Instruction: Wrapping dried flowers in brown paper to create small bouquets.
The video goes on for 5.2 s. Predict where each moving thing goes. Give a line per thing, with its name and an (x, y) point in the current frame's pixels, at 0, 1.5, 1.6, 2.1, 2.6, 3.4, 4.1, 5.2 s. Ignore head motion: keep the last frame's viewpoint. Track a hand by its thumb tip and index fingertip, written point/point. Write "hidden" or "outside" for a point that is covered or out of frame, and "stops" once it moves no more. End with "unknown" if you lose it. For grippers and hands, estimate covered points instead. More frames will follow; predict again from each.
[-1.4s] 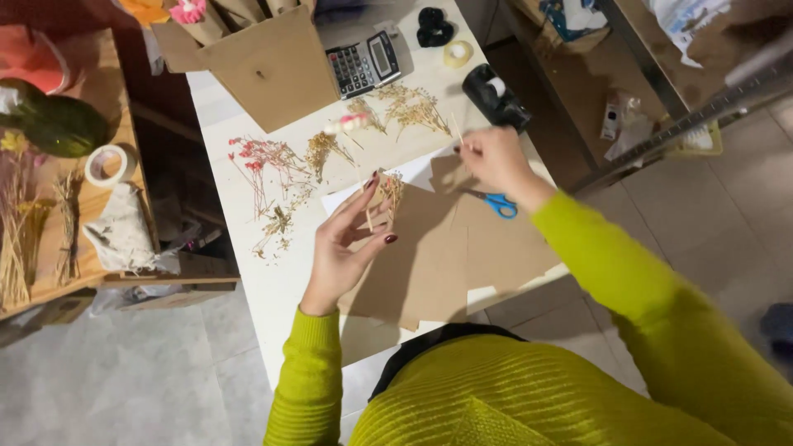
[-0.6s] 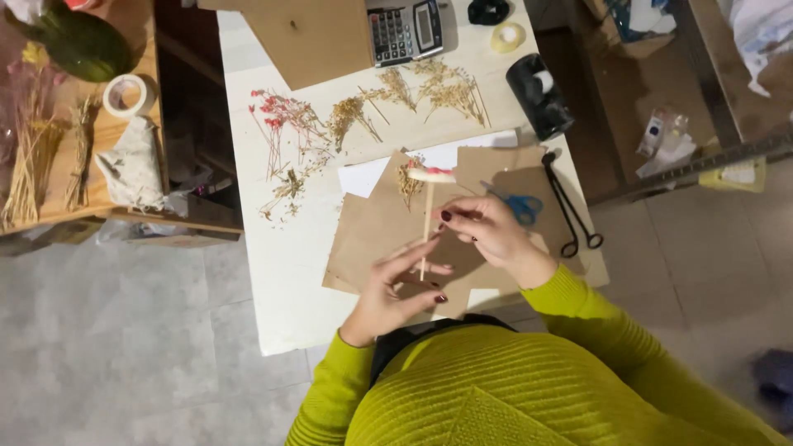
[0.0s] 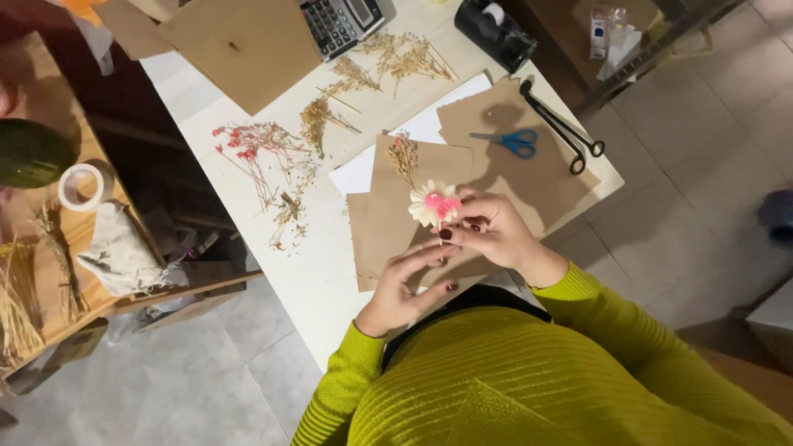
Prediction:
cream and pink flower on a stick: (435, 204) (386, 153) (386, 154) (384, 156) (383, 157) (383, 159) (394, 167) (394, 167)
small dried flower sprig: (403, 155) (403, 155) (403, 155) (403, 155) (385, 143) (384, 142) (391, 154) (391, 154)
left hand: (449, 291)/(452, 249) (381, 228)/(381, 213) (380, 227)/(381, 213) (379, 226)/(378, 210) (359, 163)/(364, 139) (376, 180)/(370, 157) (365, 172)/(355, 142) (534, 72)/(530, 58)
right hand: (448, 237)/(442, 228) (400, 179)/(401, 176) (399, 180)/(401, 177) (398, 183)/(401, 177) (397, 183)/(398, 179) (398, 181)/(398, 178) (420, 172)/(421, 164) (516, 32)/(516, 33)

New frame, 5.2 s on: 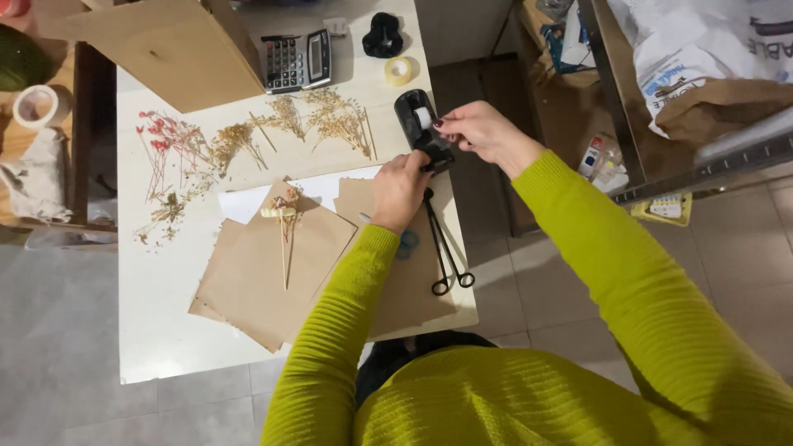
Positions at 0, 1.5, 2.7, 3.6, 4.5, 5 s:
piece of clear tape: hidden (359, 270) (259, 266) (280, 263) stops
left hand: (429, 174)/(423, 161) (358, 313)/(348, 276) (230, 275)/(230, 272) (261, 262)/(254, 262) stops
right hand: (439, 132)/(440, 133) (378, 266)/(375, 258) (284, 267)/(286, 260) (301, 264)/(305, 262) (296, 261)/(302, 260) (291, 262)/(297, 263)

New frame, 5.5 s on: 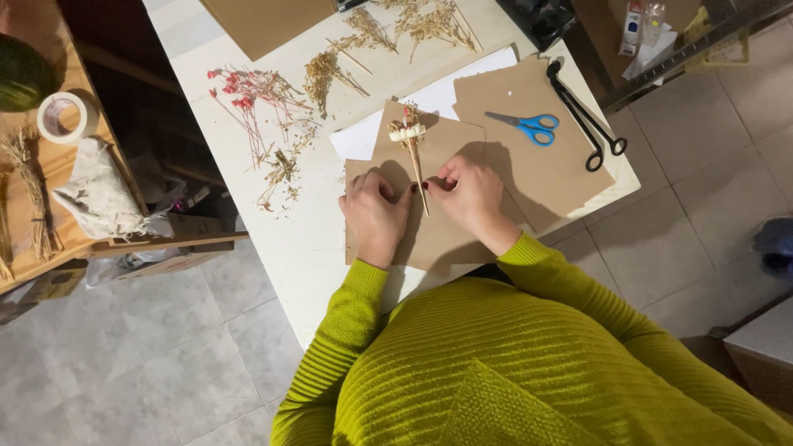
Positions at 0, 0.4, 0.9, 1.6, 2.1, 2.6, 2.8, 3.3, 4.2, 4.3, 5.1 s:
brown wrapping paper sheet: (419, 187) (419, 187) (419, 187) (419, 187) (419, 187) (419, 187) (419, 187) (419, 187) (419, 187) (419, 187) (394, 197)
piece of clear tape: hidden hidden hidden hidden hidden hidden hidden (548, 49) (706, 68) (648, 82) (484, 94)
left hand: (412, 187)/(389, 195) (406, 184)/(392, 197) (401, 212)/(396, 190) (423, 219)/(408, 177) (491, 170)/(488, 132) (550, 61)/(546, 37) (549, 57)/(545, 40) (546, 58)/(567, 22) (465, 170)/(468, 149) (385, 192)/(386, 179) (359, 188)/(337, 178)
right hand: (430, 182)/(442, 180) (429, 180)/(444, 179) (440, 201)/(439, 180) (436, 218)/(425, 177) (583, 46)/(578, 37) (535, 15)/(537, 19) (535, 11)/(536, 14) (556, 54)/(556, 57) (715, 84)/(725, 74) (669, 100)/(676, 89) (443, 157)/(477, 93)

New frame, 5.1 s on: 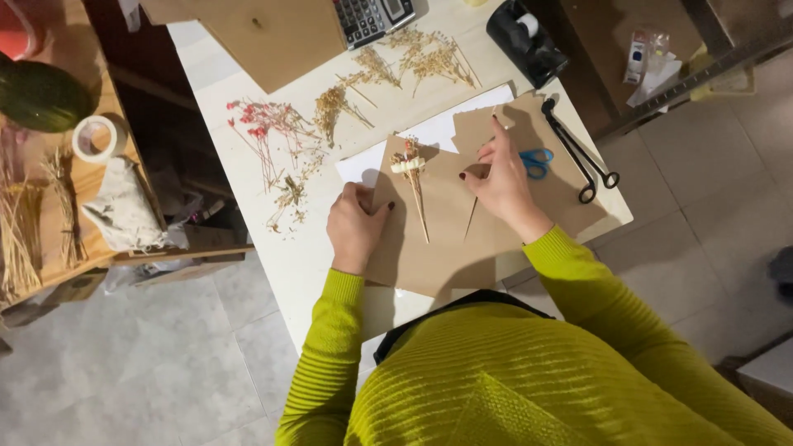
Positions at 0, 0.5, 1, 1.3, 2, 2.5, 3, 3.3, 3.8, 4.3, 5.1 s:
cream and pink flower on a stick: (408, 166) (408, 166) (409, 169) (404, 173) (375, 164) (360, 167) (361, 166) (360, 160) (365, 160) (342, 153) (340, 171)
small dried flower sprig: (408, 152) (408, 152) (409, 154) (404, 158) (370, 145) (354, 148) (352, 144) (351, 138) (352, 141) (326, 141) (326, 153)
brown wrapping paper sheet: (420, 214) (420, 217) (424, 219) (427, 226) (397, 223) (387, 211) (387, 218) (394, 203) (388, 212) (377, 201) (399, 224)
piece of clear tape: (503, 120) (482, 114) (484, 118) (450, 144) (444, 142) (445, 153) (447, 166) (480, 125) (439, 160) (426, 178) (451, 158)
left hand: (388, 206)/(368, 197) (388, 209)/(376, 200) (386, 216)/(378, 219) (397, 212)/(392, 218) (352, 185)/(359, 165) (344, 181)/(374, 156) (322, 192)/(373, 156) (327, 184)/(335, 143) (339, 188)/(333, 145) (316, 179)/(344, 141) (348, 190)/(340, 153)
right hand: (465, 177)/(496, 119) (460, 188)/(481, 118) (448, 179)/(481, 121) (427, 192)/(452, 146) (412, 190)/(440, 148) (396, 205)/(419, 166) (400, 224)/(434, 182) (430, 179)/(476, 134) (401, 212)/(437, 169) (412, 318)/(430, 189) (440, 229)/(450, 169)

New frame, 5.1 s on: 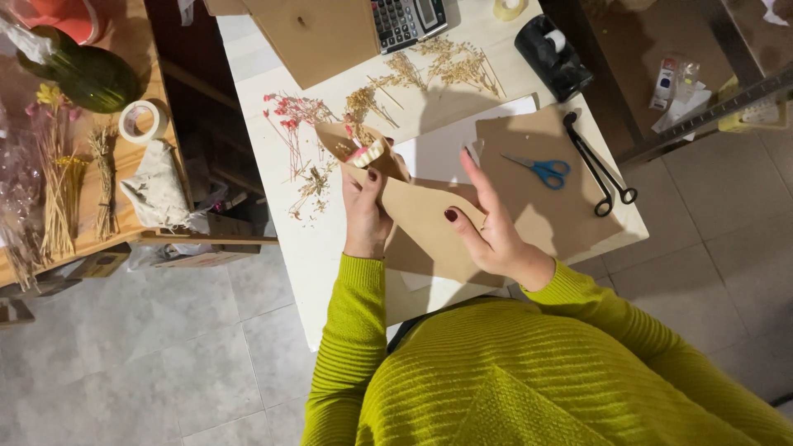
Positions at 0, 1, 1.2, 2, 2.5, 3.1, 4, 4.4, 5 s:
cream and pink flower on a stick: (365, 154) (385, 158) (390, 156) (358, 153) (375, 152) (377, 156) (398, 167) (409, 172) (405, 172)
small dried flower sprig: (354, 136) (370, 141) (374, 138) (349, 137) (366, 135) (370, 138) (386, 144) (395, 150) (391, 148)
brown wrapping paper sheet: (415, 207) (407, 204) (410, 203) (402, 200) (419, 210) (419, 208) (442, 214) (451, 232) (449, 231)
piece of clear tape: (470, 149) (458, 142) (460, 148) (469, 169) (485, 141) (472, 117) (481, 85) (486, 85) (492, 84)
left hand: (371, 172)/(367, 139) (366, 167)/(350, 133) (393, 179)/(360, 131) (371, 162)/(357, 127) (362, 189)/(386, 136) (393, 215)/(398, 143) (426, 208)/(415, 158) (429, 215)/(411, 161) (425, 210)/(408, 149)
right hand: (453, 216)/(468, 159) (414, 191)/(462, 142) (406, 197)/(447, 158) (438, 262)/(465, 173) (450, 222)/(480, 150) (456, 200)/(479, 136) (452, 179)/(486, 88) (447, 197)/(420, 90) (455, 190)/(470, 80)

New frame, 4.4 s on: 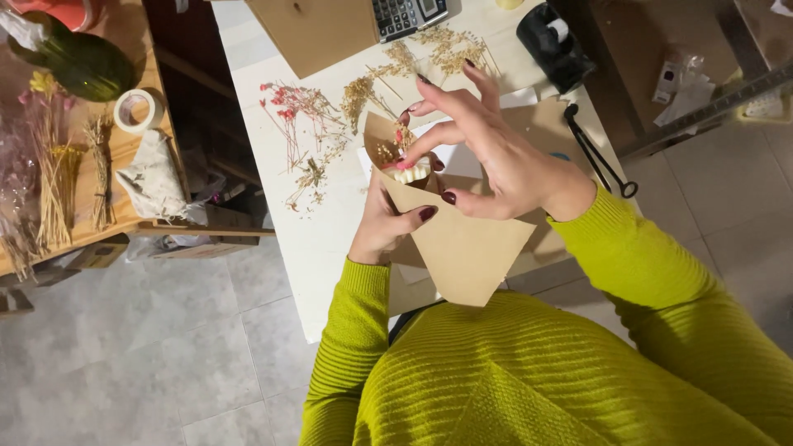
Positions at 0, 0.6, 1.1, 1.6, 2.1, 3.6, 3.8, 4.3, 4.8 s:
cream and pink flower on a stick: (409, 168) (405, 168) (398, 168) (368, 152) (400, 178) (406, 193) (418, 187) (398, 205) (395, 234)
small dried flower sprig: (395, 145) (391, 143) (396, 141) (363, 131) (389, 149) (393, 164) (400, 157) (386, 174) (393, 171)
brown wrapping paper sheet: (452, 229) (450, 229) (433, 207) (436, 191) (415, 204) (425, 210) (425, 207) (421, 209) (433, 223)
piece of clear tape: (490, 78) (497, 77) (502, 76) (470, 117) (448, 144) (457, 140) (459, 140) (463, 140) (476, 148)
left hand: (430, 212)/(411, 155) (425, 207)/(408, 143) (421, 217)/(418, 124) (406, 190)/(385, 113) (434, 221)/(414, 114) (367, 176)/(409, 124) (356, 183)/(416, 103) (318, 155)/(387, 127) (390, 217)/(406, 200)
right hand: (448, 195)/(422, 84) (457, 188)/(474, 74) (462, 183)/(504, 87) (480, 193)/(477, 130) (450, 202)/(432, 164) (422, 239)/(458, 141) (425, 257)/(432, 174) (431, 241)/(465, 145) (437, 248)/(474, 154)

